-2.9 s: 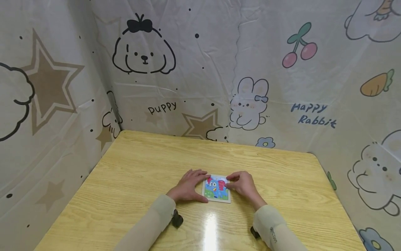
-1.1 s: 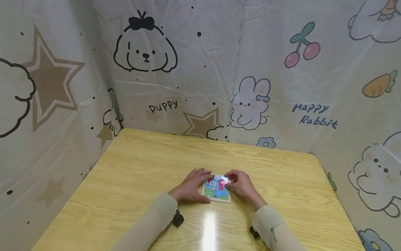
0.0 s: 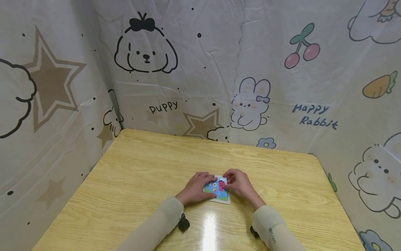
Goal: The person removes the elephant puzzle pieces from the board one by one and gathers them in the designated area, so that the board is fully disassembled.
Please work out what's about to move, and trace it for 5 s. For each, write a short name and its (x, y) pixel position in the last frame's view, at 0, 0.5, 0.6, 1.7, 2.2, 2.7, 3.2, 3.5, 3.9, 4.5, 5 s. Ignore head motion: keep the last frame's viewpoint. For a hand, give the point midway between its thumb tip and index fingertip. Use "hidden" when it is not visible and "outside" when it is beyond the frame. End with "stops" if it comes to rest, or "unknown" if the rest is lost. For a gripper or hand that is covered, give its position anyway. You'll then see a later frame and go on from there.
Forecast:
white and pink corner puzzle piece: (224, 181) (223, 181) (223, 181) (235, 176) (242, 175) (246, 175) stops
right hand: (223, 181) (222, 181) (222, 182) (233, 176) (241, 174) (244, 175) (245, 174) (245, 174) (245, 174) (232, 180) (226, 188)

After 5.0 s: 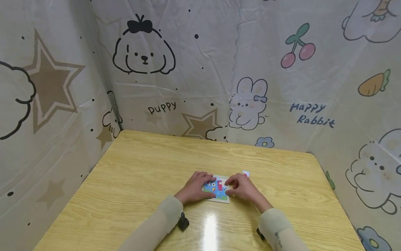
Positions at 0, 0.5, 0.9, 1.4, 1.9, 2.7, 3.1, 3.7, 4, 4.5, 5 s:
red and blue edge puzzle piece: (222, 188) (222, 188) (222, 187) (223, 187) (222, 187) (223, 186) (224, 184) (233, 179) (239, 178) (250, 175) (258, 173)
right hand: (225, 187) (224, 187) (224, 187) (224, 187) (222, 186) (221, 185) (223, 183) (231, 177) (237, 176) (248, 173) (256, 172)

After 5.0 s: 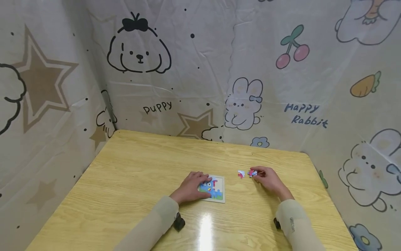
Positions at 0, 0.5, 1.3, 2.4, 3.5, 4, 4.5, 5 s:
right hand: (251, 172) (251, 173) (252, 174) (221, 190) (217, 194) (217, 194) (218, 193) (220, 191)

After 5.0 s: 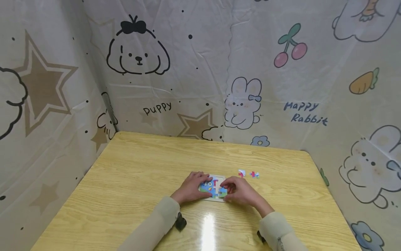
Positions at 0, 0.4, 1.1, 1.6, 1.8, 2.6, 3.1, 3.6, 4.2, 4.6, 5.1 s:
blue and green corner puzzle piece: (222, 192) (227, 190) (238, 187) (247, 183) (251, 182) (265, 178) stops
right hand: (221, 191) (226, 188) (236, 184) (246, 181) (249, 179) (263, 176) (267, 176) (267, 176) (266, 175) (266, 175) (263, 170)

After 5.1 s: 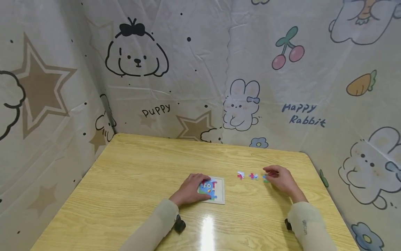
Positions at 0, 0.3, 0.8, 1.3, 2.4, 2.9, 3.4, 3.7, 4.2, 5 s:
light blue edge puzzle piece: (212, 182) (212, 182) (212, 182) (212, 182) (211, 180) (211, 180) (217, 181) (223, 181) (233, 183) (241, 185)
right hand: (262, 172) (250, 170) (225, 175) (215, 181) (213, 180) (214, 179) (220, 179) (226, 180) (235, 181) (243, 185)

